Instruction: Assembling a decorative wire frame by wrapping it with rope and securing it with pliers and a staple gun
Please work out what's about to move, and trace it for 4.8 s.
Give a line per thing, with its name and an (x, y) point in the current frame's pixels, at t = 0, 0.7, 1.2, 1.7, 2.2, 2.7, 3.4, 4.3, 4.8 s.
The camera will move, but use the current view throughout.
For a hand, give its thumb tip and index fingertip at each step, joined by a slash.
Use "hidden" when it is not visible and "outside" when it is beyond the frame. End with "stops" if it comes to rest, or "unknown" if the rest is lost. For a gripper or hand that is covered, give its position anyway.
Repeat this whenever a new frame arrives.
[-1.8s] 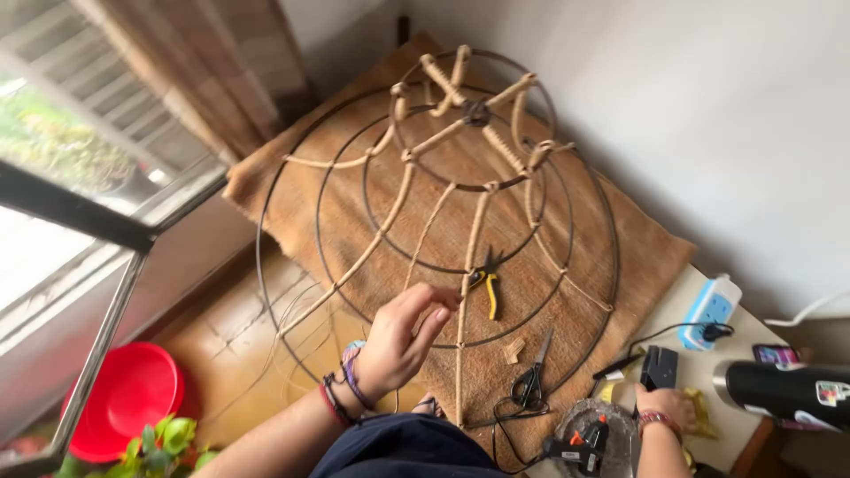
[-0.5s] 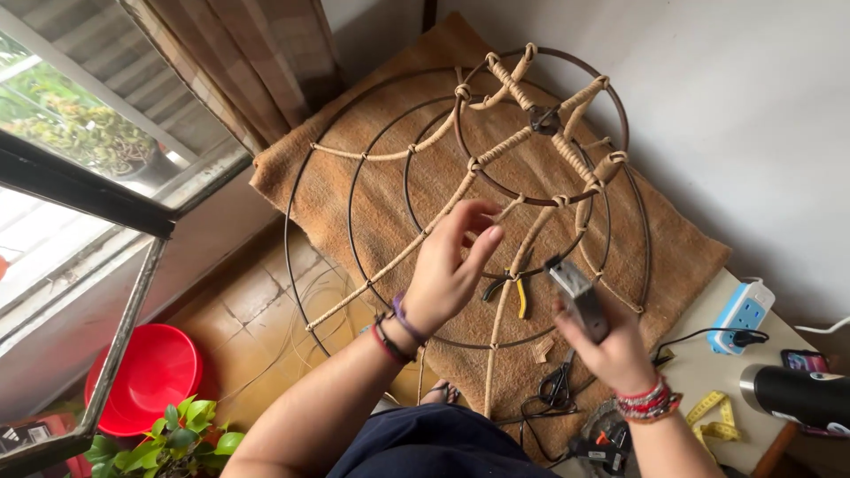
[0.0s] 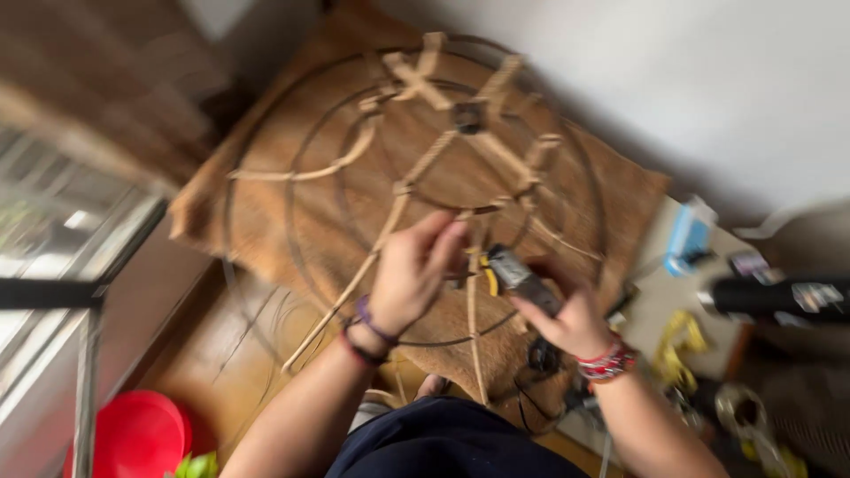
dark grey staple gun: (523, 280) (508, 316) (502, 283) (475, 261) (475, 260) (475, 260) (471, 258) (508, 276) (506, 329)
loose beige rope strand: (461, 223) (478, 213) (425, 223) (414, 223) (409, 223) (407, 223) (406, 220) (412, 222) (414, 248)
left hand: (458, 228)/(464, 246) (481, 217)/(477, 210) (421, 233)/(433, 237) (404, 235)/(415, 249) (403, 236)/(404, 253) (402, 235)/(403, 257) (401, 236)/(405, 255) (410, 234)/(429, 250) (414, 323)/(412, 322)
right hand: (511, 298)/(521, 269) (497, 325)/(512, 295) (497, 301)/(512, 267) (474, 280)/(485, 247) (477, 283)/(486, 243) (470, 296)/(488, 243) (465, 306)/(486, 242) (501, 302)/(516, 271) (498, 363)/(494, 319)

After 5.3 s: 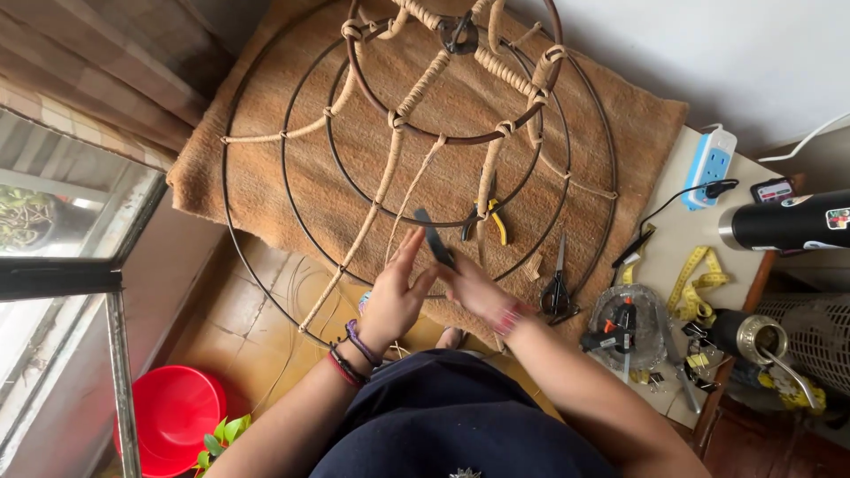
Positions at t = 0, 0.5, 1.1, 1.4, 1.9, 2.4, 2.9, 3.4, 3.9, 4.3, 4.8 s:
dark grey staple gun: (434, 242) (424, 215) stops
yellow and black pliers: (487, 215) (487, 215) (510, 198) (554, 245) (515, 247) (493, 232) (499, 240) (498, 237) (508, 222) (517, 277) (520, 281)
loose beige rope strand: (410, 190) (410, 190) (410, 190) (410, 190) (410, 190) (422, 160) (426, 156) (437, 167) (441, 169) (416, 205) (416, 205)
left hand: (436, 269)/(422, 226) (438, 280)/(428, 279) (428, 238)/(441, 240) (476, 254)/(491, 241) (429, 188)/(410, 143) (423, 176)/(424, 168) (422, 162)/(416, 166) (427, 177)/(434, 171) (430, 179)/(438, 174) (445, 257)/(419, 201) (550, 293)/(548, 266)
right hand: (432, 263)/(432, 264) (477, 258)/(467, 271) (509, 216)/(525, 211) (558, 255)/(565, 276) (507, 299)/(499, 276) (508, 269)/(505, 219) (513, 267)/(510, 229) (506, 276)/(469, 252) (520, 239)/(520, 206) (523, 308)/(524, 257) (542, 372)/(558, 339)

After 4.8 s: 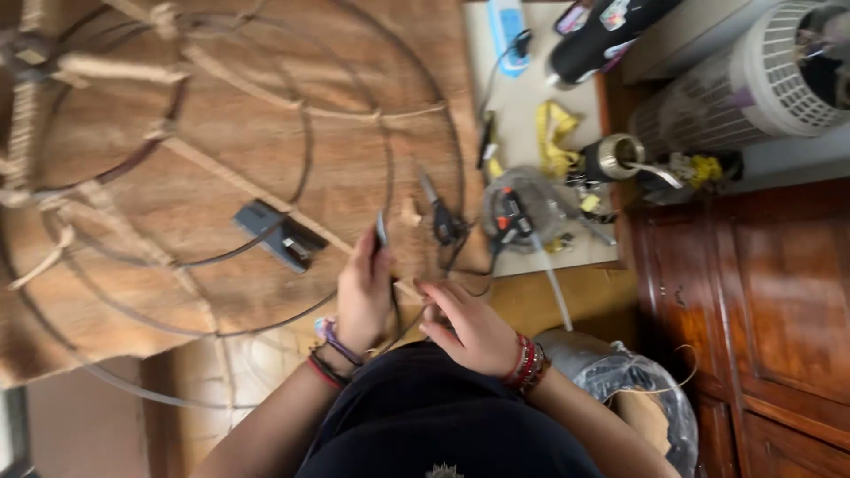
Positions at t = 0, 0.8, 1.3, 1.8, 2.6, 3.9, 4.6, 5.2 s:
yellow and black pliers: (382, 243) (386, 209) (389, 220) stops
black tweezers: (485, 139) (488, 126) (507, 164) (511, 193) (415, 196) (129, 239) (121, 239) (82, 225)
loose beige rope strand: (40, 268) (40, 268) (40, 268) (40, 268) (40, 268) (111, 222) (115, 217) (79, 223)
black power cord with white tag: (483, 106) (483, 117) (448, 126) stops
left hand: (387, 247)/(374, 222) (440, 209)/(439, 183) (467, 207)/(466, 198) (420, 241)/(429, 227) (373, 256)/(324, 207) (102, 242)/(111, 221) (107, 238)/(115, 215) (78, 246)/(74, 228)
right hand: (418, 324)/(416, 285) (471, 162)/(474, 147) (507, 167)/(502, 158) (504, 197)/(512, 191) (439, 194)/(436, 187) (169, 239)/(139, 225) (165, 243)/(134, 224) (157, 229)/(116, 219)

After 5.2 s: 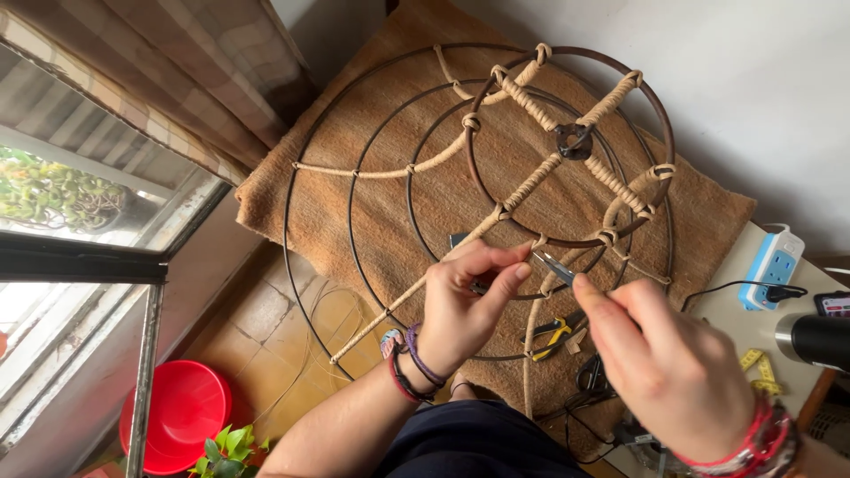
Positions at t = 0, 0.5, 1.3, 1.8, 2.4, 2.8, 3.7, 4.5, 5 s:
left hand: (529, 270)/(530, 255) (531, 270)/(532, 255) (533, 269)/(532, 256) (530, 270)/(529, 252) (528, 270)/(529, 249) (527, 270)/(529, 249) (514, 279)/(521, 264) stops
right hand: (593, 307)/(578, 281) (616, 294)/(586, 270) (618, 282)/(587, 262) (603, 279)/(585, 266) (602, 284)/(583, 262) (612, 275)/(582, 260) (588, 305)/(578, 284) stops

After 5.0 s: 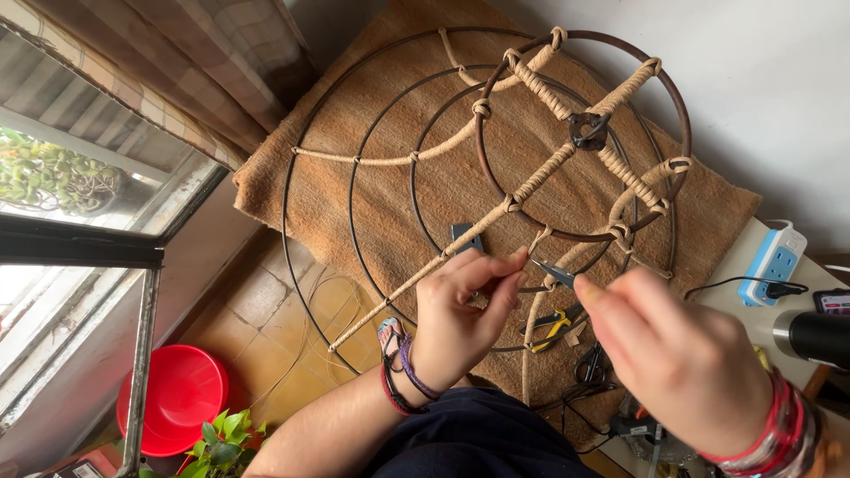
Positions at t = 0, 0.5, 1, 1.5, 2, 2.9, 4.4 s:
black tweezers: (560, 275) (561, 270) (563, 269) (562, 274) (596, 288) (566, 268) (626, 333)
right hand: (592, 310)/(582, 286) (604, 302)/(582, 278) (594, 300)/(586, 275) (588, 301)/(587, 276) (595, 300)/(585, 277) (603, 295)/(590, 276) (623, 334)/(621, 320)

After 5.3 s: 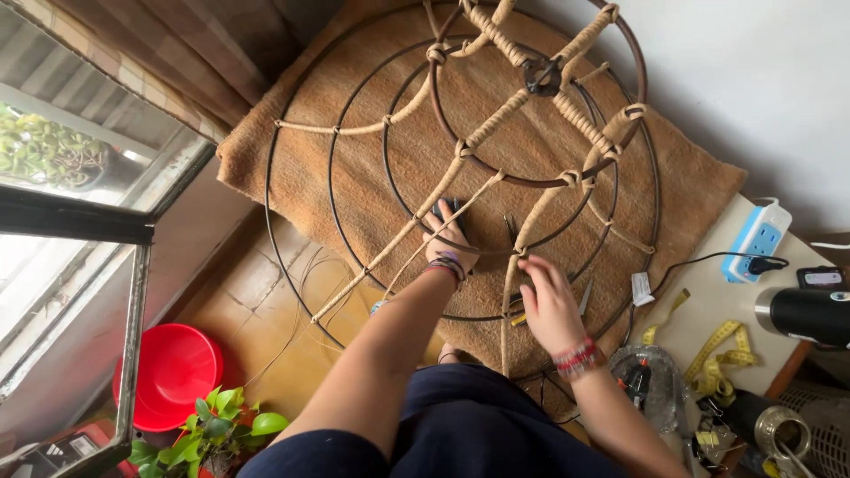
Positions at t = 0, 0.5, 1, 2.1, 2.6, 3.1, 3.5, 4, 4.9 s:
dark grey staple gun: (448, 216) (459, 324) (555, 311) (532, 252) stops
loose beige rope strand: (445, 226) (445, 226) (445, 226) (498, 232) (500, 232) (500, 232) (501, 233) (500, 232) (497, 225)
left hand: (471, 246)/(439, 205) (418, 343)/(471, 295) (487, 290)/(482, 234) (450, 196)/(459, 225) (448, 192)/(449, 217) (451, 195)/(449, 220) (451, 197)/(450, 221) (451, 198)/(447, 221) (457, 195)/(472, 228)
right hand: (524, 286)/(520, 266) (500, 349)/(490, 345) (515, 341)/(507, 314) (510, 256)/(517, 226) (512, 259)/(518, 226) (513, 263)/(522, 223) (514, 263)/(521, 223) (509, 266)/(521, 222) (519, 269)/(527, 238)

